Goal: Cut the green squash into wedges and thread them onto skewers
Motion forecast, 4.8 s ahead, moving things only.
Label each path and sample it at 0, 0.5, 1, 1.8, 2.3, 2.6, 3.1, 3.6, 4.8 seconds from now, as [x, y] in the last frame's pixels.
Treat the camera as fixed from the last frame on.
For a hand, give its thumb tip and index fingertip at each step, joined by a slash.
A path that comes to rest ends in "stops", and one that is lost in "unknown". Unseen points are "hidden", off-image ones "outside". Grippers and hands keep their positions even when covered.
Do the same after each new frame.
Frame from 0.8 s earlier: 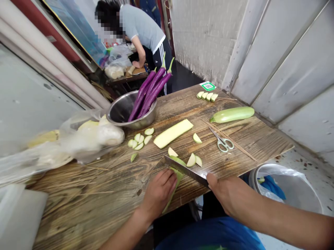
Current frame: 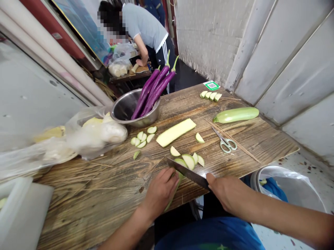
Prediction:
green squash half: [176, 182] [177, 178] [175, 172] [179, 173] stops
right hand: [220, 188]/[211, 184] [228, 194]/[214, 188] [217, 199]/[214, 202] [223, 190]/[212, 184] unknown

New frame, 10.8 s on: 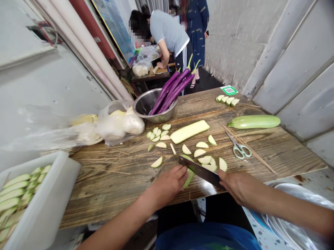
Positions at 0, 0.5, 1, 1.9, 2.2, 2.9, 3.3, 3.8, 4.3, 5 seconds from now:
left hand: [185, 187]/[190, 174] [187, 185]/[191, 172] [186, 183]/[192, 172] [188, 181]/[191, 172] [187, 180]/[191, 173] [181, 180]/[190, 173] [183, 180]/[189, 173] [182, 181]/[188, 174] [184, 182]/[189, 177] [184, 183]/[188, 178]

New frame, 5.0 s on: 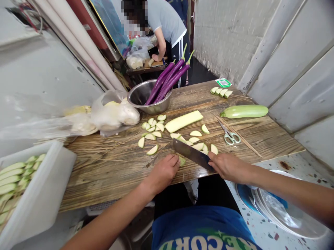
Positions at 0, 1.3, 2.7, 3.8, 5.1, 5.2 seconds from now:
kitchen cleaver: [192, 153] [189, 158] [188, 161] [212, 144] [253, 144] [252, 144]
left hand: [178, 167]/[182, 163] [177, 167]/[182, 163] [178, 167]/[181, 166] [200, 145]/[205, 136] [200, 125]/[201, 116] [194, 123]/[193, 111]
right hand: [211, 164]/[212, 163] [215, 170]/[212, 169] [210, 169]/[210, 168] [230, 149]/[226, 148] [274, 170]/[272, 162] [274, 171]/[272, 163]

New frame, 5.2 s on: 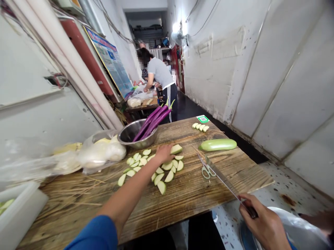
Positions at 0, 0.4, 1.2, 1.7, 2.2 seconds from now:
kitchen cleaver: [222, 177] [219, 188] [165, 187] [172, 173] [176, 174]
green squash half: [167, 153] [162, 150] [116, 212] [146, 208] [153, 209]
left hand: [175, 156]/[174, 144] [170, 149]/[170, 140] [125, 186]/[137, 186] [157, 196]/[160, 185] [165, 200]/[171, 184]
right hand: [242, 206]/[240, 197] [239, 215]/[232, 206] [181, 186]/[187, 190] [186, 176]/[191, 180] [193, 185]/[195, 187]

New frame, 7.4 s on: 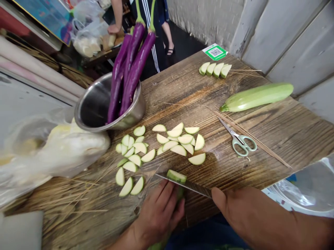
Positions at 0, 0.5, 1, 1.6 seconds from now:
kitchen cleaver: [187, 185] [186, 186] [186, 188] [185, 175]
green squash half: [170, 210] [166, 216] [165, 218] [164, 211]

